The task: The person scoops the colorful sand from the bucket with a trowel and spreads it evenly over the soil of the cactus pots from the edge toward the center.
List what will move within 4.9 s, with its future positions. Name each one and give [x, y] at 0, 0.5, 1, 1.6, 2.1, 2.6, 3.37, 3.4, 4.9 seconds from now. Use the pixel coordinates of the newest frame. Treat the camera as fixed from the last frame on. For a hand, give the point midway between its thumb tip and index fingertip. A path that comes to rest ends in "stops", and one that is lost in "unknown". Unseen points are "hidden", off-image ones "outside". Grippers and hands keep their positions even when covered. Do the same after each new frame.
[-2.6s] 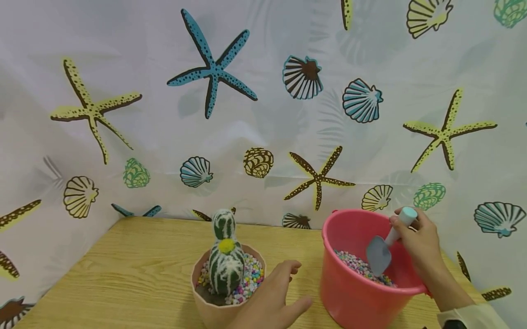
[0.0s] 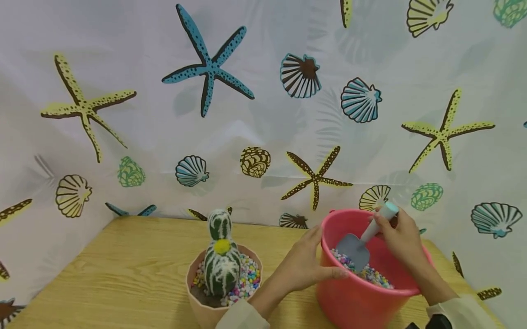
light blue trowel: [364, 239] [381, 242] [371, 247] [371, 246] [377, 240] [381, 233] [382, 227] [383, 228] [378, 235]
left hand: [318, 236] [317, 236] [317, 235] [317, 237] [316, 236] [316, 236] [316, 235] [315, 235] [289, 266]
right hand: [350, 207] [364, 210] [356, 211] [366, 211] [377, 211] [388, 208] [393, 208] [393, 208] [394, 214]

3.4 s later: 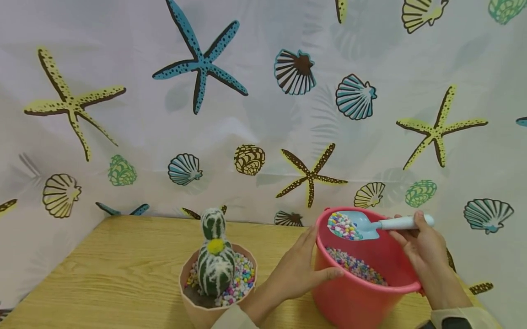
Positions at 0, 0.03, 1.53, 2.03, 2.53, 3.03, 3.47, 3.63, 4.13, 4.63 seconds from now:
light blue trowel: [377, 225] [377, 225] [373, 233] [366, 239] [358, 248] [344, 257] [332, 264] [326, 267] [311, 272] [301, 272]
left hand: [311, 234] [310, 234] [284, 266] [271, 278] [254, 293] unknown
right hand: [388, 205] [388, 205] [389, 212] [385, 216] [377, 223] [367, 231] [353, 240] [347, 242] [334, 245] [323, 242]

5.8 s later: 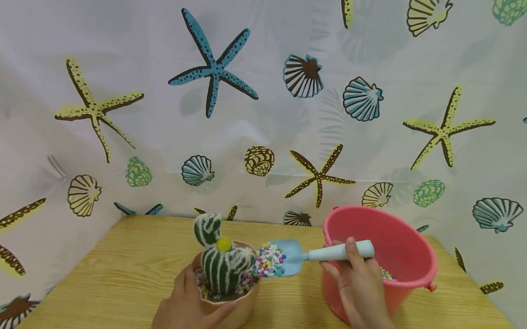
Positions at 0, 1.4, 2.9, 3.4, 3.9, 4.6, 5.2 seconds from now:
light blue trowel: [308, 256] [291, 261] [287, 255] [291, 249] [287, 242] stops
right hand: [327, 226] [298, 225] [287, 220] [287, 215] [284, 212] [282, 214] [277, 217]

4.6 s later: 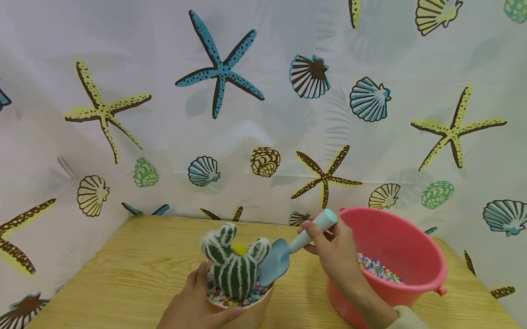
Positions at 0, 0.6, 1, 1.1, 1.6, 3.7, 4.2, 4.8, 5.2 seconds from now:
light blue trowel: [293, 247] [294, 246] [296, 244] [298, 242] [320, 233] [401, 231] [401, 239] [405, 243] [405, 248]
left hand: [215, 268] [214, 268] [214, 267] [212, 267] [208, 274] [285, 287] [316, 269] [328, 236] [330, 232]
right hand: [288, 215] [283, 218] [287, 215] [291, 213] [314, 205] [389, 202] [384, 206] [383, 212] [380, 218]

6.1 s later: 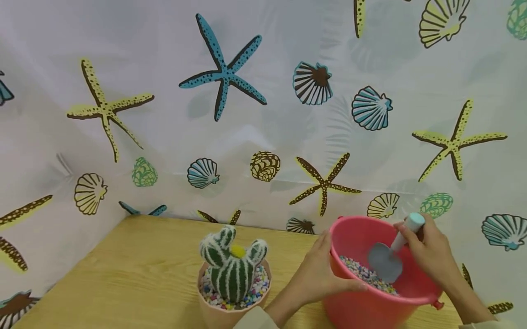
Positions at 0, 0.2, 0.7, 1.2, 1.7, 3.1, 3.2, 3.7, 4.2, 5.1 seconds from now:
light blue trowel: [394, 249] [394, 257] [378, 251] [383, 250] [387, 244] [393, 240] [392, 241] [387, 245] [381, 250] [364, 258]
left hand: [328, 241] [329, 241] [329, 242] [331, 241] [331, 241] [309, 253] [308, 254] [299, 271] [279, 283] [221, 278]
right hand: [372, 218] [368, 227] [371, 216] [384, 219] [390, 218] [403, 218] [404, 219] [402, 223] [399, 228] [384, 231]

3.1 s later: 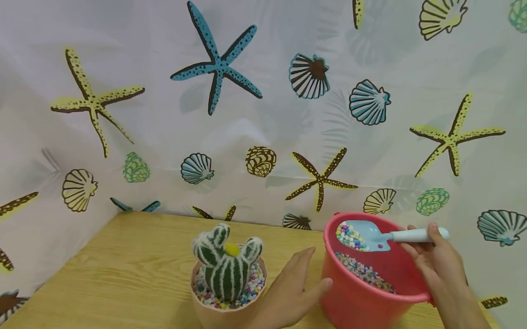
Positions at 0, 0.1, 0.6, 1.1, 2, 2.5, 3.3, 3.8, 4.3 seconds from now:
light blue trowel: [389, 237] [388, 237] [383, 242] [377, 247] [359, 255] [345, 255] [328, 258] [323, 254] [318, 253]
left hand: [304, 250] [303, 251] [294, 269] [273, 281] [215, 276] [195, 262] [201, 260] [201, 261] [208, 266]
right hand: [399, 214] [400, 215] [399, 220] [396, 224] [380, 228] [366, 226] [348, 227] [342, 225] [337, 224]

